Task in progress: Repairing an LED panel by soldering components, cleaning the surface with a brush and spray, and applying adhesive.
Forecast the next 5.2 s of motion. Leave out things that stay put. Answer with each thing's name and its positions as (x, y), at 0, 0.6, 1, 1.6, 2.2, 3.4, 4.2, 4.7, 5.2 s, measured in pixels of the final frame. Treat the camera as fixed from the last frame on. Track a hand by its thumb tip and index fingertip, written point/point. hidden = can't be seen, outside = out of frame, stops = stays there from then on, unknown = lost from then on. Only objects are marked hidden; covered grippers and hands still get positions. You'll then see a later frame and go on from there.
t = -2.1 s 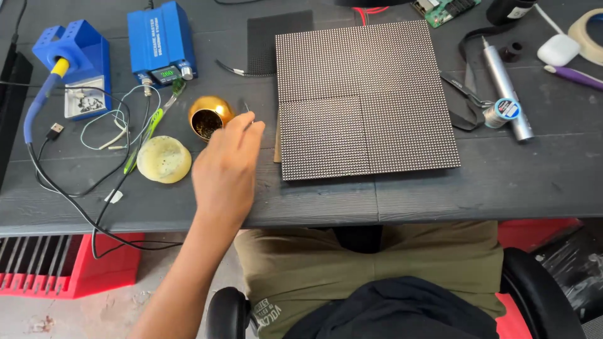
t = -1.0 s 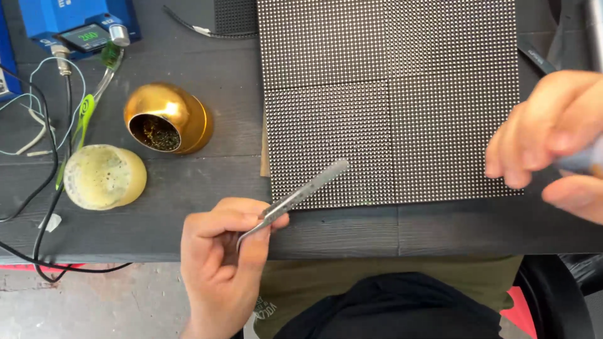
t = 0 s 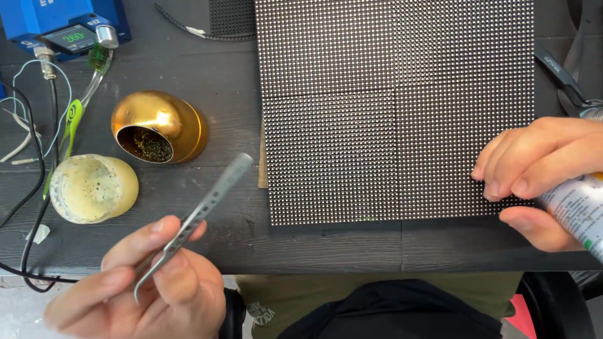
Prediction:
curved metal tweezers: (193, 223) (166, 241) (209, 263) (329, 291) (368, 267) (367, 262) (363, 272) (370, 288) (371, 273)
yellow T-7000 glue tube: (577, 209) (561, 236) (516, 261) (513, 262) (512, 260) stops
left hand: (153, 258)/(113, 267) (132, 225)/(126, 244) (168, 249)/(162, 239) (348, 284)/(334, 269) (386, 259)/(371, 268) (383, 254)/(370, 260) (374, 261)/(376, 270) (377, 261)/(381, 266) (379, 243)/(377, 269)
right hand: (506, 209)/(522, 196) (470, 213)/(484, 199) (446, 220)/(462, 215) (449, 221)/(459, 220) (446, 219)/(456, 218) stops

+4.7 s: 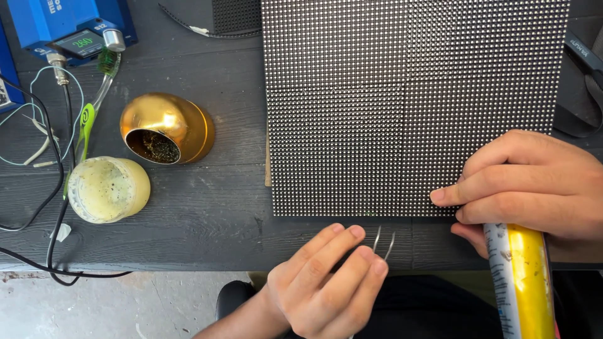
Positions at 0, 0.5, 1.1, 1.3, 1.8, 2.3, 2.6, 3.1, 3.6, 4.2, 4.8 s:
curved metal tweezers: (366, 292) (368, 276) (375, 257) (376, 257) (376, 257) (376, 256) (376, 257) (376, 258) (378, 260) (382, 276) (369, 289)
left hand: (373, 264)/(377, 268) (376, 245)/(374, 271) (377, 248)/(381, 262) (376, 248)/(381, 262) (377, 249)/(381, 263) (377, 242)/(380, 262) (377, 247)/(381, 262) (380, 244)/(379, 264) (384, 269)/(392, 272) (393, 319)/(381, 309) (383, 280)/(365, 297)

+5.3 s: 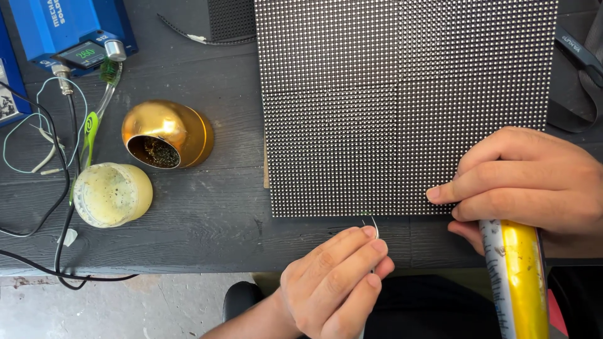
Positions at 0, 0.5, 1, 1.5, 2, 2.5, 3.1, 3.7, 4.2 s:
curved metal tweezers: (368, 282) (363, 283) (359, 286) (359, 286) (357, 287) (356, 288) (353, 289) (354, 297) (291, 325)
yellow T-7000 glue tube: (511, 262) (510, 262) (511, 263) (512, 263) (512, 264) (512, 264) (511, 265) (512, 267) (510, 276)
left hand: (385, 263)/(369, 278) (380, 261)/(368, 273) (380, 259)/(365, 267) (380, 258)/(365, 267) (379, 259)/(363, 265) (380, 260)/(364, 267) (376, 262)/(360, 268) (378, 267)/(360, 277) (347, 310)/(316, 262)

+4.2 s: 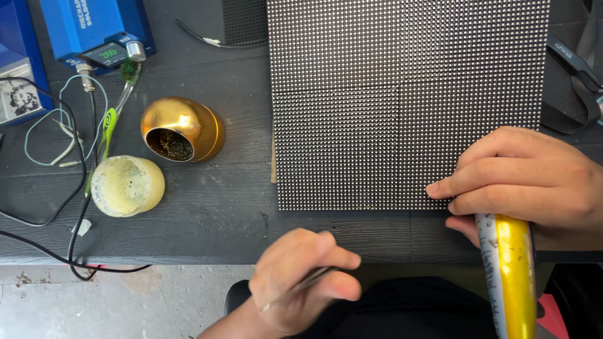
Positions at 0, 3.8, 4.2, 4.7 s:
curved metal tweezers: (303, 284) (231, 193) stops
yellow T-7000 glue tube: (506, 258) (596, 211) stops
green toothbrush: (109, 122) hidden (159, 195) outside

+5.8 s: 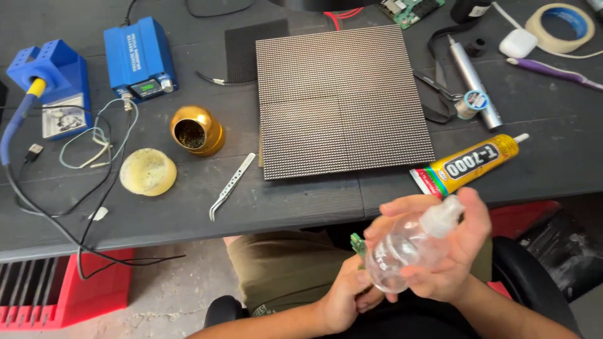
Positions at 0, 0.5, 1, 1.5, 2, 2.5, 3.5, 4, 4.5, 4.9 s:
green toothbrush: (364, 266) (354, 259) (254, 220) (248, 153) (277, 128) (292, 122) (296, 119) (296, 112) (311, 123) (307, 111)
clear spray bottle: (410, 247) (396, 234) (359, 231) (370, 228) (396, 208) (388, 199) stops
left hand: (369, 271)/(392, 294) (368, 263)/(372, 274) (256, 223)/(261, 221) (257, 140)/(222, 166) (310, 142)/(268, 129) (317, 145)/(280, 118) (322, 148)/(286, 117) (322, 144)/(286, 111) (335, 151)/(302, 117) (332, 145)/(299, 111)
right hand: (406, 270)/(470, 195) (386, 246)/(420, 167) (343, 244)/(339, 174) (352, 242)/(347, 177) (378, 220)/(368, 150) (375, 219)/(364, 155) (377, 220)/(363, 156) stops

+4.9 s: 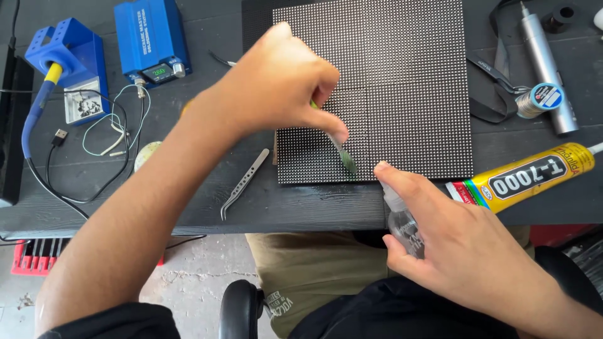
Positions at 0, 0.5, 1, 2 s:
green toothbrush: (317, 110) (311, 114) (308, 122) (291, 127)
left hand: (345, 150)/(307, 109) (340, 150)/(303, 114) (337, 157)/(295, 117) (323, 160)/(278, 123)

